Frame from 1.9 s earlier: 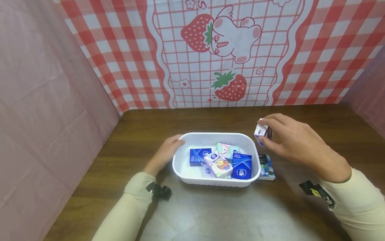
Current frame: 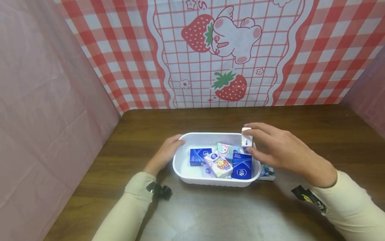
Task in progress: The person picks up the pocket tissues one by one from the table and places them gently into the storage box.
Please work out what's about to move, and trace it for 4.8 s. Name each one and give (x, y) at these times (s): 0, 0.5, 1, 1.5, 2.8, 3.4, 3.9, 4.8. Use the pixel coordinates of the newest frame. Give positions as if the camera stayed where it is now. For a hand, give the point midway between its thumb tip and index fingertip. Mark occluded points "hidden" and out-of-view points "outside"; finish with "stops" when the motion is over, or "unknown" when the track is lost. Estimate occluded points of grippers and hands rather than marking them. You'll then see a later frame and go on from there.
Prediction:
purple and white tissue pack: (247, 137) (245, 141) (243, 144) (240, 145) (232, 147) stops
right hand: (249, 145) (247, 148) (244, 149) (243, 151) (249, 147) (255, 143) (260, 140) (259, 146)

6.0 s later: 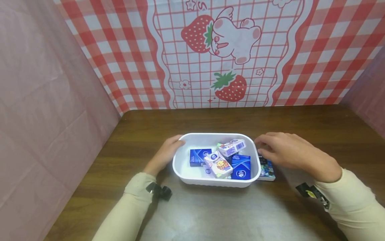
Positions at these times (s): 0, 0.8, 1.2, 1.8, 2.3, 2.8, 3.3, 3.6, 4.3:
right hand: (258, 149) (256, 156) (256, 158) (256, 161) stops

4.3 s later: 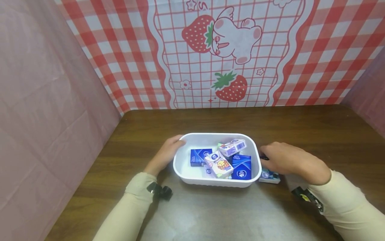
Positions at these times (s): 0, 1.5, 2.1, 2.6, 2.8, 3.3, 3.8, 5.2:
blue and black floral tissue pack: (269, 172) (273, 171) (273, 170) (272, 167) (272, 165) (272, 161) (272, 154) (270, 149)
right hand: (258, 161) (259, 161) (259, 160) (261, 157) (262, 156) (266, 152) (269, 146) (268, 142)

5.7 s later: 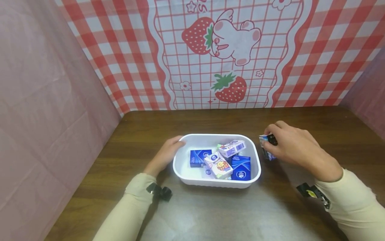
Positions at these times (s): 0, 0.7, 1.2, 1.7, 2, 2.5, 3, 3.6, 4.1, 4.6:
blue and black floral tissue pack: (268, 147) (267, 144) (266, 142) (263, 140) (261, 139) (258, 139) (252, 140) (246, 142) (238, 145) (233, 148)
right hand: (266, 140) (266, 137) (265, 135) (264, 133) (262, 133) (258, 134) (252, 139) (246, 144) (237, 150) (232, 154)

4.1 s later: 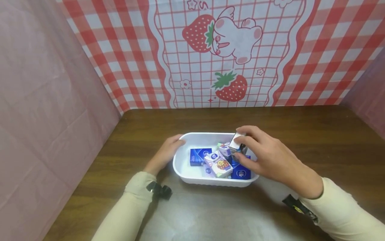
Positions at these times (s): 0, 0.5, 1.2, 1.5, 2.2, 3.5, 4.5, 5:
blue and black floral tissue pack: (239, 144) (233, 147) (227, 151) (225, 153) (223, 156) (220, 155) (204, 155) (192, 156)
right hand: (238, 149) (233, 154) (227, 160) (226, 161) (223, 159) (222, 160) stops

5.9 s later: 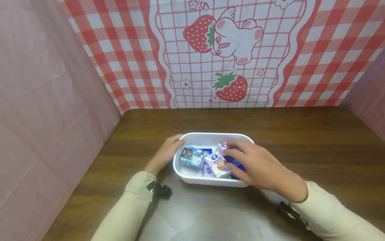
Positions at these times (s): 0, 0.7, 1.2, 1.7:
right hand: (227, 160) (241, 146) (248, 141) (253, 138)

